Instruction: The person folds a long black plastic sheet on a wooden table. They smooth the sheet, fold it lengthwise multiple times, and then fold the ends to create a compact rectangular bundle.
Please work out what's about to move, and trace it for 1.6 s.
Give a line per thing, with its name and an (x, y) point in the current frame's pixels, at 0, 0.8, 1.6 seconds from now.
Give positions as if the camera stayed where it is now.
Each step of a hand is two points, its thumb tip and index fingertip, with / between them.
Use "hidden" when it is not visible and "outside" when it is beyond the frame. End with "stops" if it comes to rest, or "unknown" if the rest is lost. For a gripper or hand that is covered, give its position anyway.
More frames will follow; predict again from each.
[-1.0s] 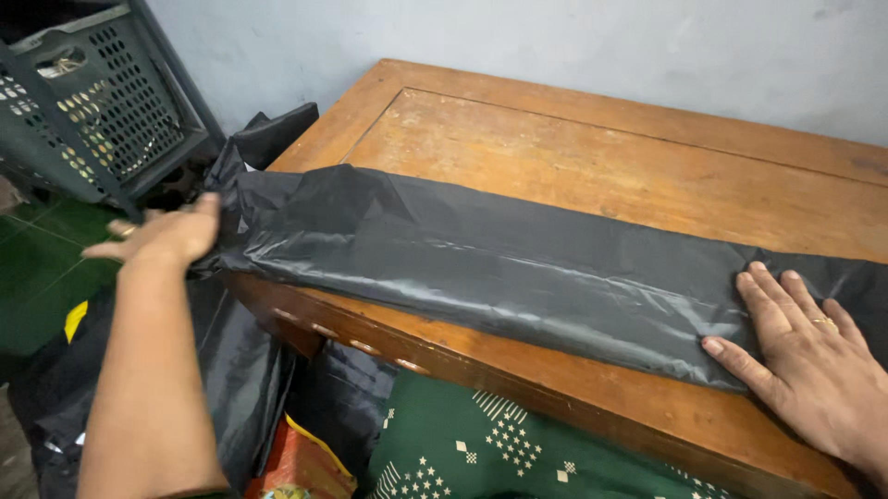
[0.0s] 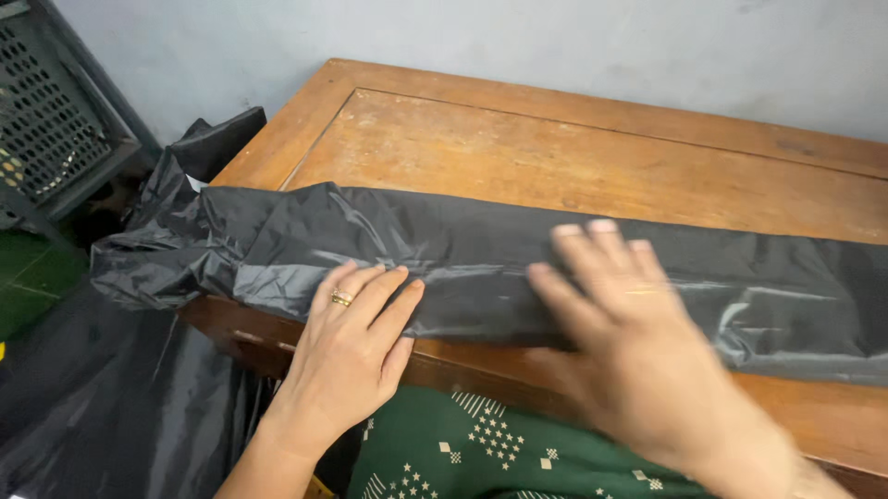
left hand: (407, 338)/(418, 292) (335, 318)/(325, 311) (361, 294)/(354, 261)
right hand: (549, 363)/(545, 282) (495, 320)/(491, 276) (540, 356)/(532, 311)

